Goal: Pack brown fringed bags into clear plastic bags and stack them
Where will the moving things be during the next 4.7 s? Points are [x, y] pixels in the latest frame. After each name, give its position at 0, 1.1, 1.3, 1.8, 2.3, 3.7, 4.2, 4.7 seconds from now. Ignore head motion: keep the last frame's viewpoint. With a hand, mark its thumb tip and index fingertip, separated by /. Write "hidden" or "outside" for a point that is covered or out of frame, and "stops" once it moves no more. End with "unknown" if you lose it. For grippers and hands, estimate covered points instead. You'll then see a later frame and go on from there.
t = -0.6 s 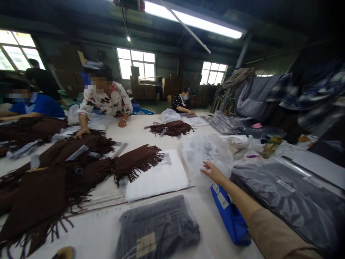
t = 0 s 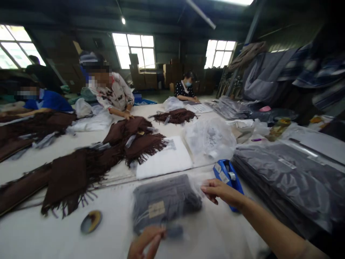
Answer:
clear plastic bag containing a brown fringed bag: hidden [171, 215] [170, 208] [168, 210] [169, 212] [172, 218] [175, 216] [177, 225]
right hand: [201, 187]/[205, 195] outside [161, 250]/[158, 250] [166, 254]/[164, 255] [164, 210]/[165, 195] outside/[206, 232] [217, 230]/[210, 227] [211, 243]/[212, 235]

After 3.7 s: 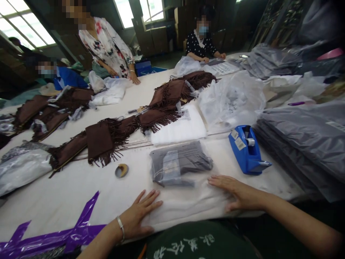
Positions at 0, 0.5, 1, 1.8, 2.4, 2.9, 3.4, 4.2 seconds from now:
clear plastic bag containing a brown fringed bag: [181, 171] [183, 170] [185, 176] [189, 181] [185, 180] stops
strip of clear tape: hidden hidden hidden hidden hidden [265, 161] [265, 163] [183, 166]
left hand: [147, 224]/[163, 202] [148, 193]/[151, 190] [150, 194]/[150, 190] [179, 179]/[177, 181] [179, 177]/[175, 179] [180, 177]/[176, 179] [179, 177]/[175, 178] [176, 177]/[174, 180]
right hand: [228, 207]/[211, 183] [222, 183]/[216, 180] [215, 190]/[217, 186] [222, 183]/[222, 187] [252, 170]/[251, 172] [269, 164]/[264, 165] [272, 162]/[279, 153] [195, 178]/[182, 164]

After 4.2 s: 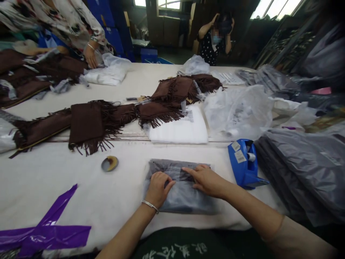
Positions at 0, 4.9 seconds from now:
left hand: [174, 182]/[171, 184] [68, 137]/[68, 134]

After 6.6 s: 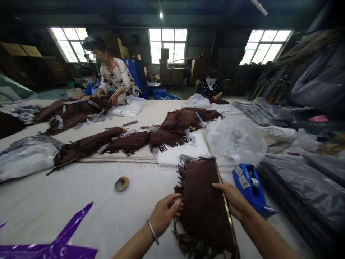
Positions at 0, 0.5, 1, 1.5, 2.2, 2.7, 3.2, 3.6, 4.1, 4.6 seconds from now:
brown fringed bag with tag: [205, 205] [185, 196] [187, 200] [189, 202] [185, 195] [181, 196] [187, 199] [189, 202] [194, 203] [192, 202]
left hand: [183, 203]/[184, 197] [156, 195]/[160, 194] [155, 230]/[162, 227] [147, 226]/[149, 218] [143, 219]/[143, 221] [143, 222]/[144, 222] [134, 210]/[136, 203] [142, 238]/[141, 229] [165, 229]/[169, 230] [166, 223]/[168, 218]
right hand: [212, 186]/[206, 179] [193, 207]/[174, 192] [182, 217]/[171, 205] [173, 222]/[158, 213] [153, 210]/[151, 213] [156, 202]/[151, 192] [160, 209]/[159, 210] [174, 198]/[170, 198] [173, 211]/[166, 202] [138, 212]/[140, 206]

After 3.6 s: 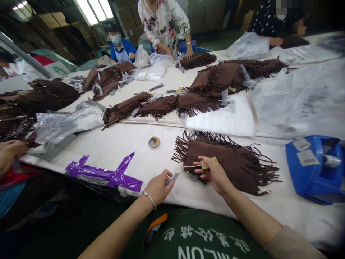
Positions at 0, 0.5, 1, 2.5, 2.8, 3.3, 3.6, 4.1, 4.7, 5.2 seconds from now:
brown fringed bag with tag: [222, 164] [226, 165] [224, 164] [225, 163] [224, 162] [222, 167] [221, 171] [223, 170] [221, 169] [229, 172]
left hand: [174, 182]/[172, 176] [194, 180]/[197, 181] [195, 176]/[197, 173] [201, 172]/[200, 169] [195, 169]/[200, 168] [182, 150]/[195, 148] [184, 150]/[190, 149] [218, 171]/[221, 159] [237, 190]/[254, 187] [241, 196]/[261, 193]
right hand: [204, 158]/[199, 158] [204, 168]/[197, 160] [169, 164]/[170, 160] [202, 189]/[200, 160] [212, 172]/[205, 157] [219, 179]/[205, 165] [215, 188]/[203, 172] [256, 185]/[262, 171] [292, 212]/[261, 201] [303, 178]/[269, 163]

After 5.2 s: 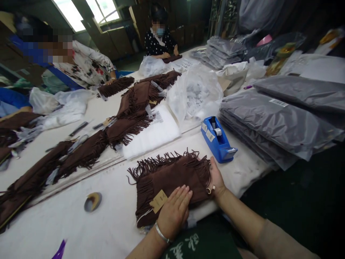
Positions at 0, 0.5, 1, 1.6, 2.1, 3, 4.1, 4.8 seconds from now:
brown fringed bag with tag: [172, 187] [165, 190] [166, 189] [168, 189] [168, 185] [167, 190] [168, 198] [166, 193]
left hand: [185, 207]/[194, 193] [192, 212]/[199, 206] [119, 196]/[123, 194] [135, 176]/[137, 188] [145, 160]/[152, 167] [150, 202]/[158, 191] [152, 200]/[154, 189] [86, 206]/[93, 203]
right hand: [210, 159]/[192, 159] [179, 187]/[177, 169] [214, 167]/[204, 167] [175, 151]/[170, 162] [168, 146]/[162, 157] [199, 168]/[186, 165] [184, 180]/[173, 178] [169, 189]/[160, 176]

